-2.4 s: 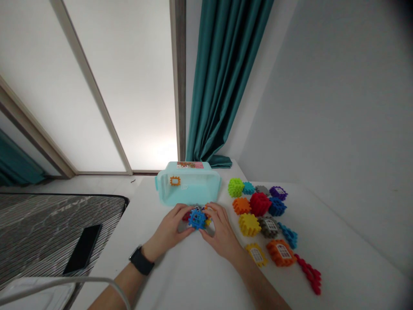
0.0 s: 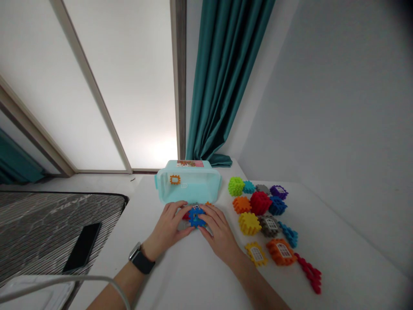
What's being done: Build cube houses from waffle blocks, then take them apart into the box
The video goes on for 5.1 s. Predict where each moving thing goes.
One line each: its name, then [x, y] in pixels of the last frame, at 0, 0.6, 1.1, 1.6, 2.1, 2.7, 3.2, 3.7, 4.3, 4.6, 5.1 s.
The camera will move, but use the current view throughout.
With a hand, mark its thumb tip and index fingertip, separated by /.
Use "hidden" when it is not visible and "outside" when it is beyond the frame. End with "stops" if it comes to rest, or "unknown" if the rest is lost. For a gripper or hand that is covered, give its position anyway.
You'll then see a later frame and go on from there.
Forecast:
blue square waffle block: [197, 217] [197, 215] [197, 215] [198, 216] [197, 216] [199, 218] [199, 217] [198, 220] [198, 219] [202, 218] [241, 219]
left hand: [192, 226]/[193, 208] [191, 224]/[192, 208] [194, 225]/[193, 209] [193, 226]/[193, 209] [193, 225]/[193, 209] [193, 221]/[194, 226] [192, 219]/[192, 227] [195, 227]/[193, 219] [192, 228]/[192, 211] [196, 228]/[194, 211] [233, 231]/[230, 211]
right hand: [203, 226]/[196, 218] [203, 225]/[198, 219] [204, 224]/[201, 214] [204, 225]/[203, 211] [203, 225]/[203, 215] [205, 222]/[202, 216] [206, 218]/[202, 211] [208, 224]/[201, 223] [203, 228]/[201, 220] [207, 227]/[204, 219] [246, 231]/[240, 220]

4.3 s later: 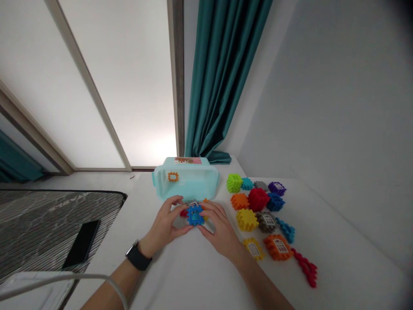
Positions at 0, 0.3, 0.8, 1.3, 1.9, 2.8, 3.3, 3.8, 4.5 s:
blue square waffle block: [195, 215] [198, 214] [231, 215] [279, 213] [277, 198] stops
left hand: [189, 225]/[189, 207] [193, 225]/[192, 207] [230, 228]/[227, 208] [277, 223]/[275, 206] [260, 205]/[264, 200] [258, 206]/[263, 202] [261, 207]/[266, 203] [260, 207]/[266, 205] [246, 210]/[250, 207]
right hand: [201, 225]/[198, 217] [204, 224]/[202, 216] [243, 227]/[237, 216] [296, 225]/[292, 211] [289, 204]/[286, 192] [284, 205]/[281, 192] [285, 206]/[280, 193] [287, 206]/[284, 193] [275, 219]/[265, 206]

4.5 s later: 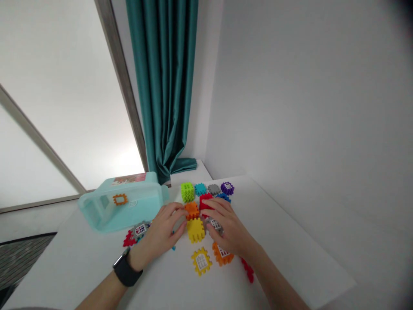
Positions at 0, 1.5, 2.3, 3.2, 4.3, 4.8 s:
orange window waffle block: [120, 199] [120, 199] [121, 202] [131, 240] [134, 242] [133, 251]
left hand: [184, 223]/[190, 218] [103, 251]/[108, 231] [103, 250]/[107, 233] [126, 257]/[125, 235] [130, 260]/[125, 246] [131, 262]/[128, 243]
right hand: [211, 225]/[200, 214] [125, 207]/[124, 194] [125, 202]/[123, 201] [133, 241]/[141, 230] [134, 248]/[139, 231] [134, 252]/[135, 235]

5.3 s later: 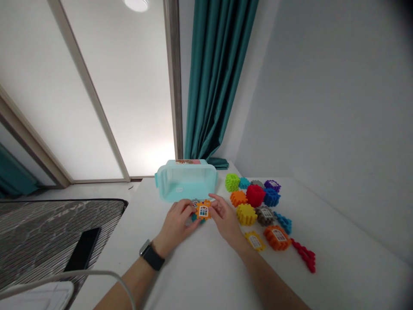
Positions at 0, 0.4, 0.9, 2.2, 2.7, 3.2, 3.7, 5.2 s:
left hand: [197, 220]/[196, 215] [198, 219]/[196, 203] [198, 217]/[196, 203] [196, 216]/[193, 199] [194, 210]/[196, 217] [195, 210]/[201, 215] [196, 211]/[195, 218] [196, 220]/[194, 202]
right hand: [208, 208]/[208, 197] [206, 209]/[206, 197] [207, 210]/[204, 198] [208, 215]/[201, 208] [206, 212]/[204, 212] [207, 209]/[203, 212] [206, 208]/[203, 211] [203, 219]/[200, 206]

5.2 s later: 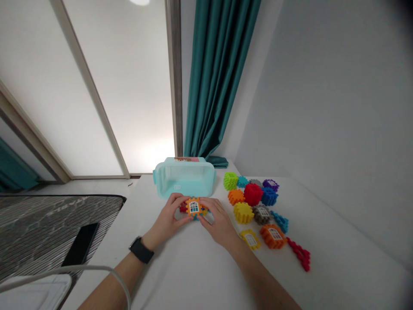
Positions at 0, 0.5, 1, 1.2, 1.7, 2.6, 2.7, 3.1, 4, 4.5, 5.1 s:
orange window waffle block: [194, 207] [194, 209] [202, 211] [219, 218] [276, 230] [277, 233] [277, 232] stops
left hand: [192, 217]/[191, 199] [193, 220]/[192, 201] [193, 217]/[195, 206] [209, 224]/[211, 212] [265, 236]/[266, 225] [268, 238]/[268, 228] [268, 238]/[268, 228] [267, 239]/[266, 228] [268, 240]/[267, 230] [267, 239]/[266, 226] [234, 223]/[239, 217]
right hand: [200, 216]/[197, 203] [199, 218]/[196, 200] [208, 221]/[203, 208] [225, 229]/[220, 215] [286, 242]/[280, 232] [291, 245]/[284, 238] [292, 245]/[284, 238] [289, 245]/[282, 240] [289, 245]/[282, 240] [294, 246]/[286, 237] [276, 238]/[267, 232]

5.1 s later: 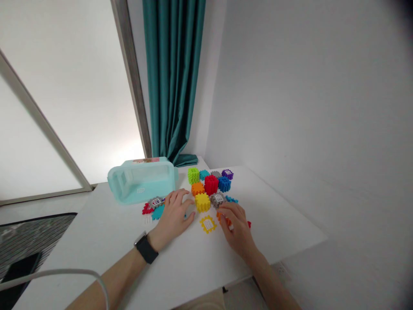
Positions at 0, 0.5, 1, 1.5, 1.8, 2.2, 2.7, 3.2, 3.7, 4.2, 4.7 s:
gray window waffle block: [156, 202] [156, 202] [156, 202] [155, 210] [156, 212] [153, 206] [157, 209] [155, 205] stops
teal square waffle block: [158, 213] [158, 213] [158, 213] [154, 223] stops
left hand: [191, 213]/[195, 207] [143, 212]/[149, 207] [149, 219]/[150, 209] [154, 224]/[151, 210] [153, 223]/[154, 209] [152, 217]/[149, 204] [151, 216]/[153, 202] [151, 215]/[150, 200] stops
right hand: [223, 217]/[217, 214] [171, 217]/[163, 206] [160, 219]/[158, 207] [164, 218]/[160, 215] [162, 218]/[159, 214] [163, 210]/[160, 199] [162, 205]/[163, 202] [160, 205]/[166, 206] [162, 207]/[162, 204] [163, 210]/[157, 202] [162, 209]/[157, 201]

